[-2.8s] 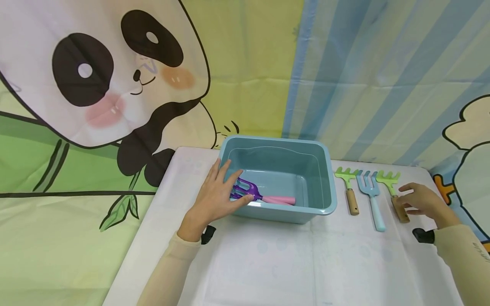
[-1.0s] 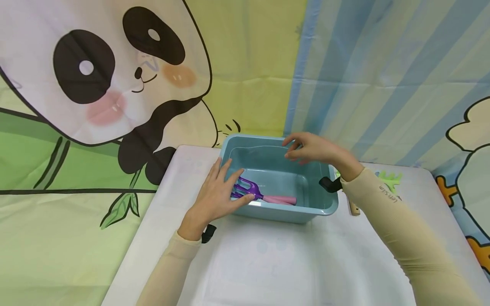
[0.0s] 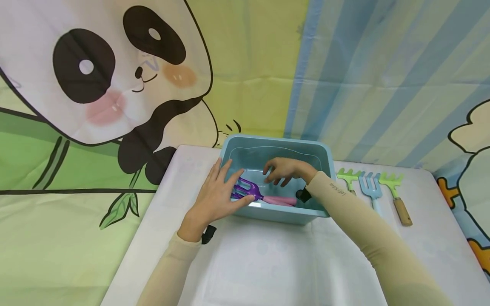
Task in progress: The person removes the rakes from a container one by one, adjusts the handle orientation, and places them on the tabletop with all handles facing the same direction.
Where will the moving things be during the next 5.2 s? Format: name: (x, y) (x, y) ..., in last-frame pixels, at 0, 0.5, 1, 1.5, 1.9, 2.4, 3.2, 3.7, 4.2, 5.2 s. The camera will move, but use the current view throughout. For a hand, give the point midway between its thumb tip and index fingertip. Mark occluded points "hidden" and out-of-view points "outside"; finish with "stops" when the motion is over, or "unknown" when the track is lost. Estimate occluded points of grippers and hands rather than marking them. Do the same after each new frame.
purple rake with pink handle: (264, 198) (264, 198) (264, 198) (264, 198) (265, 199) (265, 191) (270, 177) (285, 163) (309, 164) (360, 201)
right hand: (262, 179) (263, 196) (263, 201) (266, 202) (268, 203) (266, 195) (270, 181) (285, 167) (310, 169) (358, 207)

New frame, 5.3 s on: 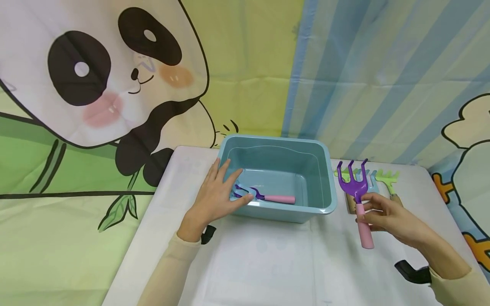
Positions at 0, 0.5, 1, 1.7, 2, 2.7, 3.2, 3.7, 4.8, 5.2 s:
purple rake with pink handle: (359, 204) (362, 232) (363, 249) (364, 250) (364, 251) (358, 250) stops
right hand: (358, 209) (361, 238) (363, 257) (364, 257) (363, 256) (372, 231) (356, 192) (324, 166) (258, 171) (258, 187)

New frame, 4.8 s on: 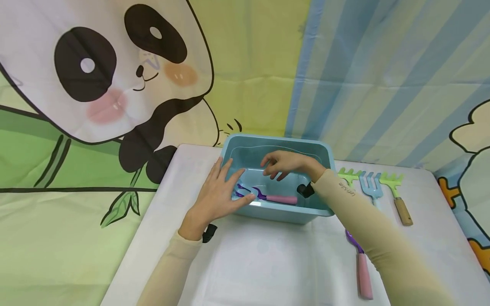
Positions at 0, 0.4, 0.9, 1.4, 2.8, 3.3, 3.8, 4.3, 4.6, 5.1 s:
light blue rake: (261, 200) (261, 200) (261, 200) (262, 200) (261, 191) (262, 184) (266, 177) (272, 168) (281, 162) (305, 165)
right hand: (261, 171) (261, 187) (263, 205) (266, 205) (265, 196) (265, 190) (268, 183) (275, 175) (285, 171) (307, 175)

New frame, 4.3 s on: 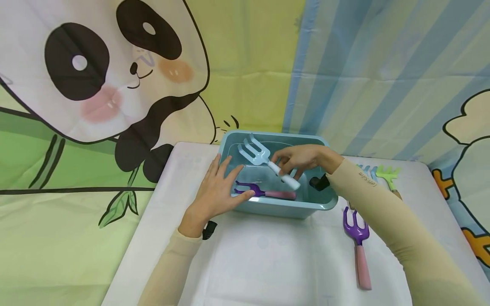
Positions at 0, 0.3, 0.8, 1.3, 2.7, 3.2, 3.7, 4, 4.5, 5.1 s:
light blue rake: (270, 164) (279, 158) (303, 160) (341, 174) (394, 258) (395, 260) (392, 252) (393, 251) (391, 252) (388, 221)
right hand: (273, 172) (283, 167) (306, 170) (344, 185) (393, 269) (396, 274) (395, 264) (395, 262) (394, 261) (395, 241)

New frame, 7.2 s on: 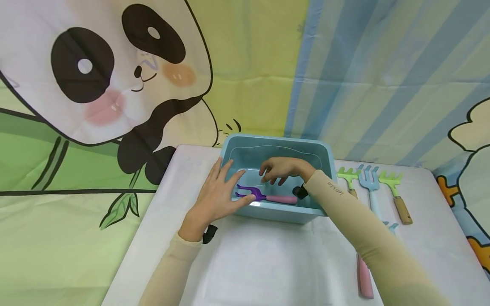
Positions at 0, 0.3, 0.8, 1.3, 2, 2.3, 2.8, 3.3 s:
right hand: (259, 179) (260, 188) (263, 196) (267, 203) (265, 210) (267, 213) (271, 210) (269, 204)

